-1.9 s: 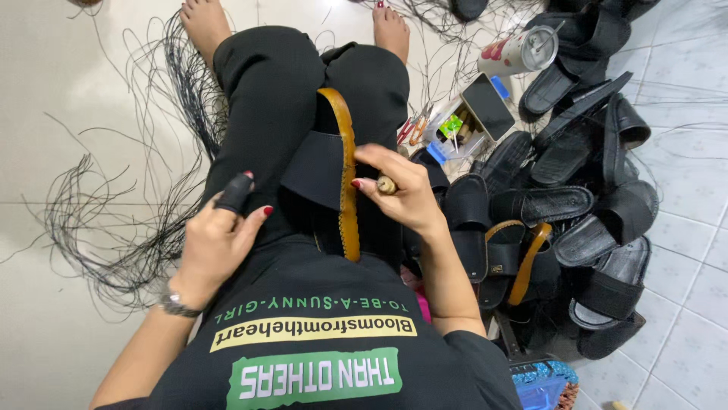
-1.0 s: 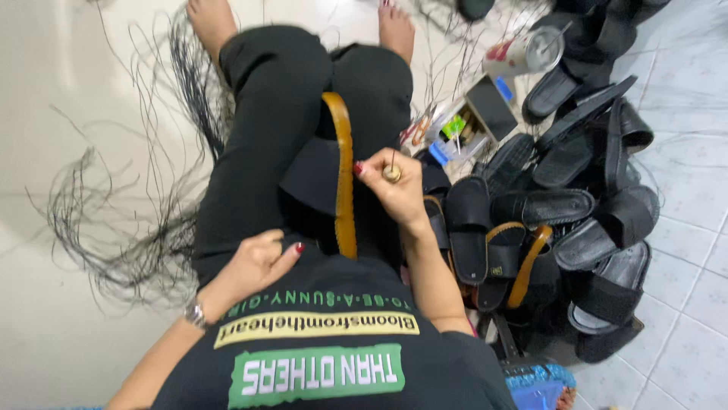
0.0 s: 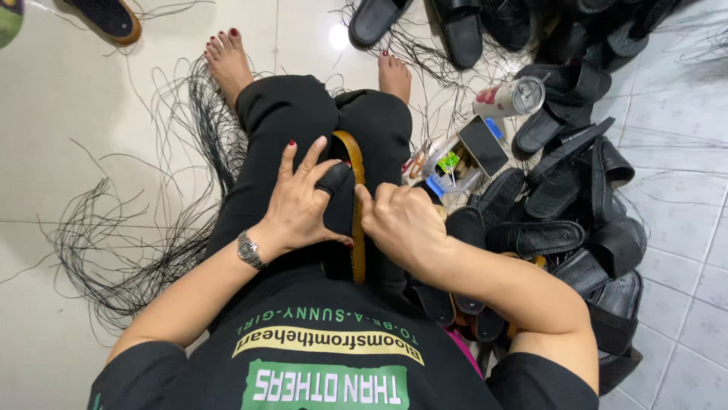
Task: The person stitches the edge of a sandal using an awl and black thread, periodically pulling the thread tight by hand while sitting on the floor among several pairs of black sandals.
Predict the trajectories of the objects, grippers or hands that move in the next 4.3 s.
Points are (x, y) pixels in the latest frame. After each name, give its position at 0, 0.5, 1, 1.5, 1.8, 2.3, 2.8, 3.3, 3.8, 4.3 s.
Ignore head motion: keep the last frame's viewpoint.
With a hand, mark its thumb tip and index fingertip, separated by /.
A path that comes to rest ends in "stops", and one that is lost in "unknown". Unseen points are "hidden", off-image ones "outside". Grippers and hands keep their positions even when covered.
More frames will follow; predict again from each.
wooden-handled awl: (375, 200) (369, 195) (413, 209) (397, 204) (374, 197) (444, 207) (384, 205) (357, 192) (383, 207) (382, 218)
black stitching thread: hidden hidden (316, 237) (321, 246) (311, 246) (306, 233) (306, 239) (311, 236) (315, 239) (261, 232)
left hand: (352, 244)/(342, 175) (354, 246)/(336, 187) (300, 260)/(309, 247) (316, 260)/(315, 250) (313, 240)/(312, 235) (302, 237)/(300, 233) (303, 238)/(304, 235) (308, 240)/(308, 239) (309, 244)/(308, 235) (245, 234)/(237, 218)
right hand: (363, 202)/(375, 197) (372, 206)/(365, 203) (330, 237)/(320, 223) (329, 250)/(327, 246) (374, 204)/(370, 182) (448, 224)/(435, 209) (394, 210)/(371, 199) (374, 202)/(363, 200) (400, 220)/(379, 204) (370, 209)/(368, 201)

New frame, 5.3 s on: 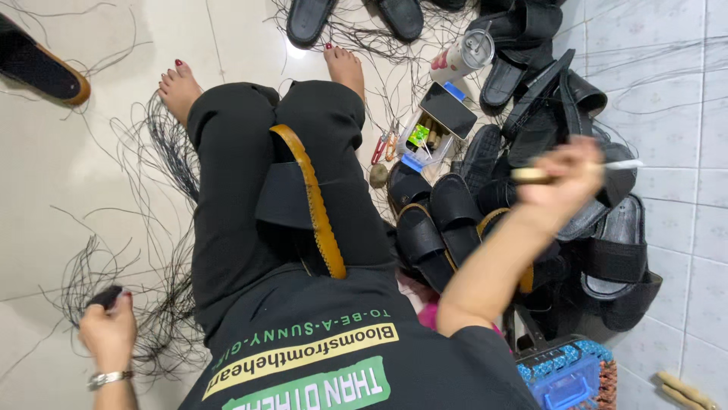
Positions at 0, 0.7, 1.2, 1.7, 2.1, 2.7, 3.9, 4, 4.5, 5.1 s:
wooden-handled awl: (552, 173) (361, 189) (352, 169) (347, 178) (350, 180) (322, 176) (325, 171) (326, 181) (346, 183) (367, 185)
black stitching thread: (353, 180) (326, 185) (330, 176) hidden hidden hidden hidden hidden (343, 186) (334, 170)
left hand: (133, 292)/(121, 286) (257, 251)/(261, 231) (216, 265)/(217, 281) (315, 243)/(284, 157) (325, 238)/(296, 170) (327, 233)/(285, 177) (306, 222)/(294, 218) (298, 240)/(297, 233) (217, 238)/(209, 228) (234, 234)/(224, 222)
right hand: (574, 143)/(577, 144) (331, 187)/(331, 188) (341, 177)/(333, 166) (355, 187)/(323, 170) (363, 195)/(326, 171) (327, 187)/(317, 173) (338, 176)/(335, 172) (338, 184)/(332, 180) (375, 193)/(366, 178) (362, 186)/(354, 170)

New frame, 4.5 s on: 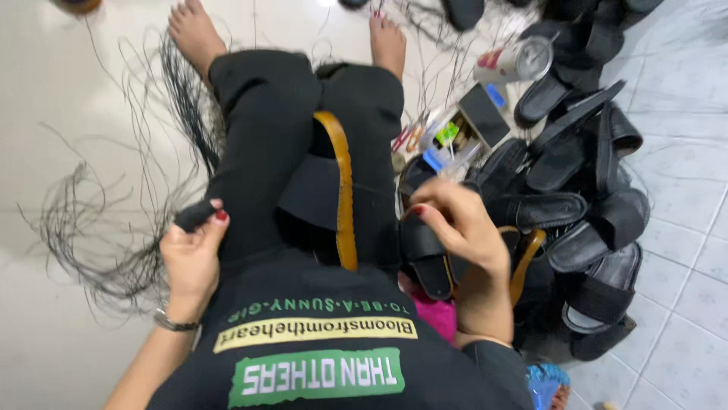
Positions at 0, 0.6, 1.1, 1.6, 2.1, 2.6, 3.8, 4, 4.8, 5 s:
wooden-handled awl: (380, 189) (399, 193) (574, 175) (396, 183) (343, 145) (332, 183) (413, 155) (439, 160) (394, 221) (389, 227)
black sandal with tan sole: (325, 191) (325, 191) (325, 191) (325, 191) (325, 191) (313, 198) (300, 197) (300, 197) (323, 198) (328, 198)
black stitching thread: (375, 191) (367, 169) (371, 175) (361, 174) hidden hidden hidden (342, 210) hidden hidden
left hand: (229, 212)/(222, 199) (247, 211)/(239, 196) (184, 224)/(170, 217) (280, 235)/(271, 208) (260, 242)/(233, 259) (290, 245)/(261, 220) unknown
right hand: (412, 212)/(406, 194) (393, 192)/(389, 175) (546, 159)/(571, 141) (365, 173)/(368, 178) (331, 139)/(339, 116) (327, 168)/(327, 139) (413, 157)/(418, 151) (439, 162)/(440, 147) (398, 232)/(362, 200) (394, 235)/(363, 198)

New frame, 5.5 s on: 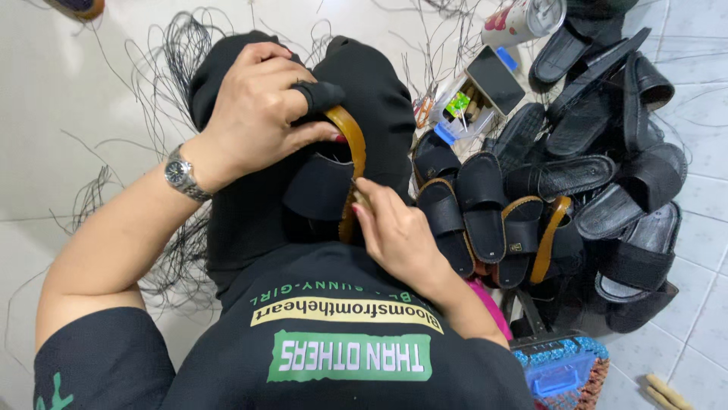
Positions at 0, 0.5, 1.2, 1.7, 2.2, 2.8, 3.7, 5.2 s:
wooden-handled awl: (361, 198) (358, 202) (426, 225) (435, 184) (689, 200) (394, 200) (399, 187) (359, 186)
black sandal with tan sole: (330, 182) (336, 152) (333, 165) (330, 169) stops
black stitching thread: hidden (327, 165) (377, 183) (385, 172) (386, 186) (361, 186) hidden hidden
left hand: (344, 136)/(335, 91) (292, 184)/(315, 170) (313, 158)/(323, 128) (304, 146)/(311, 122) unknown
right hand: (359, 207)/(360, 183) (351, 207)/(361, 182) (415, 236)/(404, 206) (413, 175)/(409, 177) (673, 177)/(690, 184) (364, 188)/(368, 192) (396, 197)/(365, 171) (357, 192)/(361, 181)

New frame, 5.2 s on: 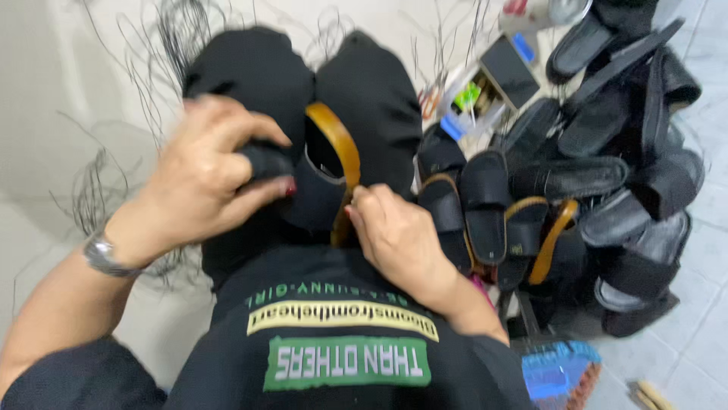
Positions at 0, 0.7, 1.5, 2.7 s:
wooden-handled awl: (355, 202) (368, 215) (406, 238) (558, 202)
black stitching thread: hidden (325, 174) (380, 203) (383, 194)
left hand: (292, 175)/(267, 164) (313, 174)/(283, 168) (306, 168)/(301, 157) (180, 114)/(171, 98)
right hand: (353, 208)/(357, 197) (366, 224)/(370, 196) (409, 233)/(395, 226) (547, 188)/(553, 168)

